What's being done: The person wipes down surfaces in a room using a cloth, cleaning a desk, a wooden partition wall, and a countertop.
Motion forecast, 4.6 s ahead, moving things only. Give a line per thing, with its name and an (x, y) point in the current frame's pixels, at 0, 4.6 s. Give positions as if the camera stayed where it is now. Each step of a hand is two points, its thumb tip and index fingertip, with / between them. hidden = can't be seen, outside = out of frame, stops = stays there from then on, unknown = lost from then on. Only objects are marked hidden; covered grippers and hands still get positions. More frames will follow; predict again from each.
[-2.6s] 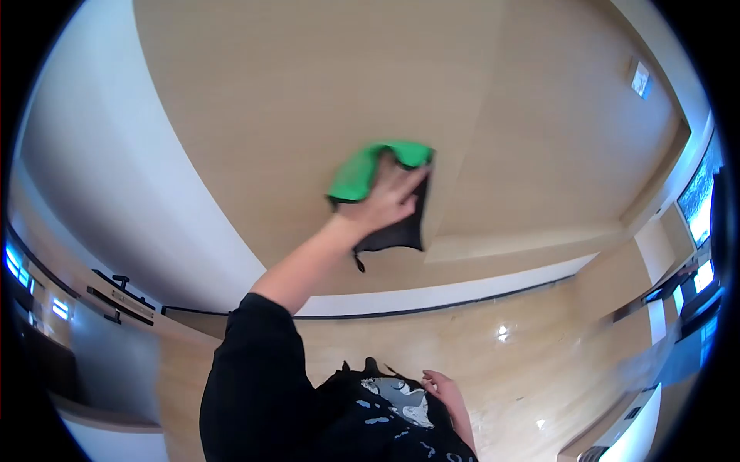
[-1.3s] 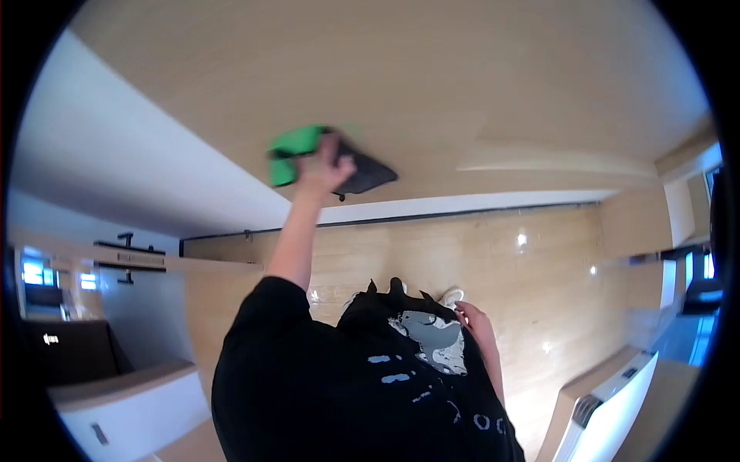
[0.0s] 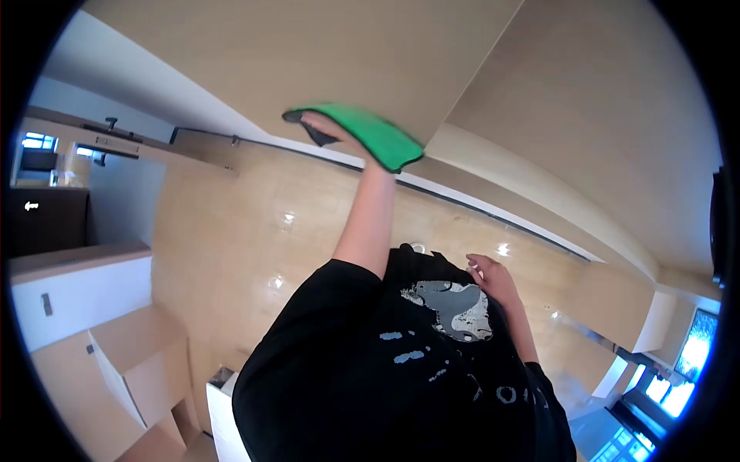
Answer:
right hand: (469, 270)/(469, 258) (376, 234)/(387, 229)

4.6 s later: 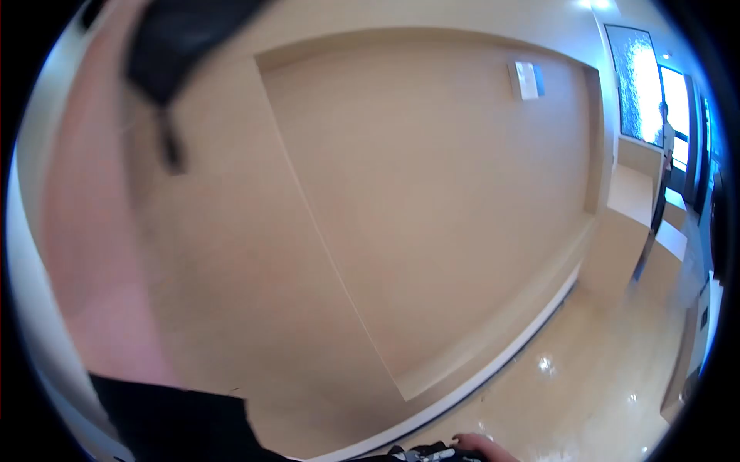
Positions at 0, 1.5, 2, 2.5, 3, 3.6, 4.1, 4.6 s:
green and black cloth: (185, 40) (286, 76) (352, 62) (408, 57) (541, 66) (584, 63) (566, 44) (541, 22)
right hand: (449, 445)/(453, 438) (555, 428)/(554, 432) unknown

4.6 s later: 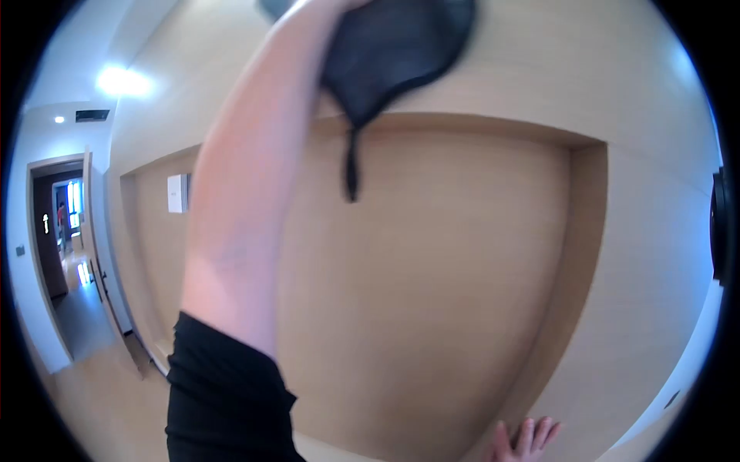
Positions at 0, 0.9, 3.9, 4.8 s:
green and black cloth: (387, 46) (156, 136) (633, 326) (604, 286)
left hand: outside (138, 112)/(128, 105) (658, 288)/(662, 264) (647, 259)/(655, 202)
right hand: (497, 441)/(497, 424) (455, 397)/(497, 387) (528, 456)/(558, 428) outside/(543, 442)

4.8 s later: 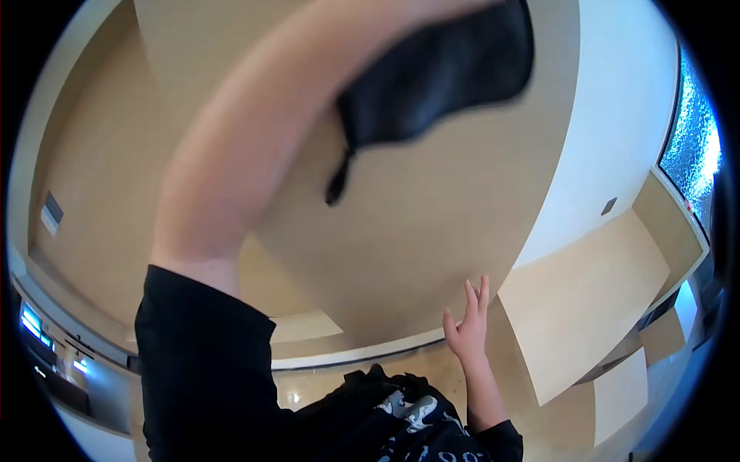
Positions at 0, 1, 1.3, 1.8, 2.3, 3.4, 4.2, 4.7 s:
green and black cloth: (439, 67) (309, 201) (381, 207) (483, 262) (388, 255) (391, 311) (453, 320) (349, 337)
left hand: (514, 19)/outside (356, 225)/(352, 165) (414, 223)/(422, 175) (500, 262)/(519, 247) (402, 270)/(405, 238) (400, 326)/(410, 311) (444, 327)/(458, 319) (347, 341)/(351, 331)
right hand: (450, 311)/(469, 284) (455, 328)/(464, 312) (447, 340)/(453, 327) (440, 373)/(441, 368) (442, 395)/(443, 392) (424, 381)/(425, 378) (449, 440)/(452, 439) (423, 388)/(425, 384)

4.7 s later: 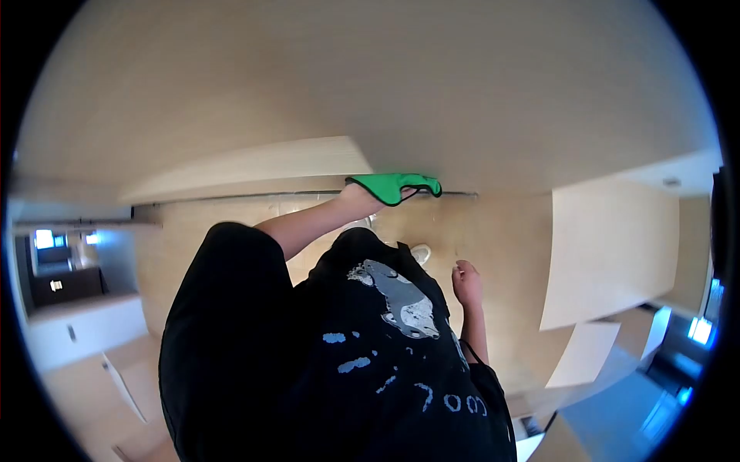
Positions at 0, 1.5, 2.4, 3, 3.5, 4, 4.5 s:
green and black cloth: (391, 187) (212, 168) (130, 191) (114, 183) (42, 170) (28, 159) hidden
left hand: (389, 192)/(394, 178) (224, 176)/(220, 168) (126, 182)/(126, 183) (102, 177)/(99, 178) unknown
right hand: (455, 268)/(457, 262) (283, 168)/(279, 154) (150, 173)/(144, 165) (135, 148)/(121, 144) (138, 148)/(127, 143) stops

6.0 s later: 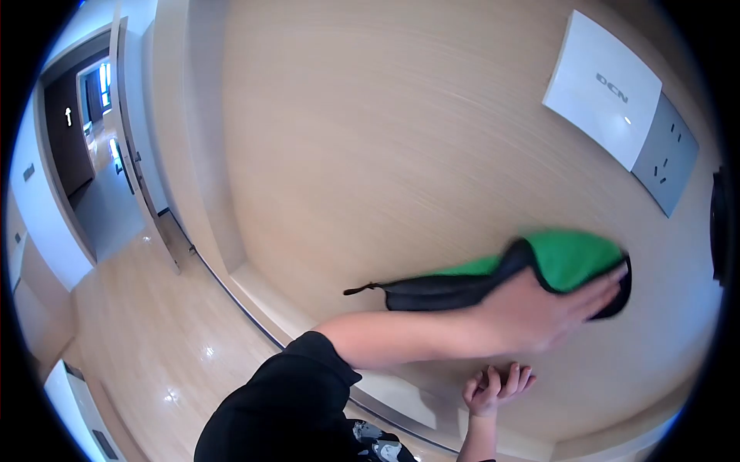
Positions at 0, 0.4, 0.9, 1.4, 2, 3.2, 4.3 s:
green and black cloth: (532, 275) (512, 229) (245, 160) (326, 229) (358, 271) (400, 347) (382, 366)
left hand: (566, 319)/(602, 282) (545, 283)/(581, 221) (246, 126)/(234, 100) (362, 229)/(346, 190) (395, 292)/(394, 258) (414, 364)/(431, 355) (394, 344)/(364, 326)
right hand: (481, 376)/(493, 368) (484, 377)/(494, 367) (485, 376)/(494, 367) (484, 372)/(498, 368) (558, 383)/(594, 370) (536, 378)/(572, 364) (523, 376)/(547, 360)

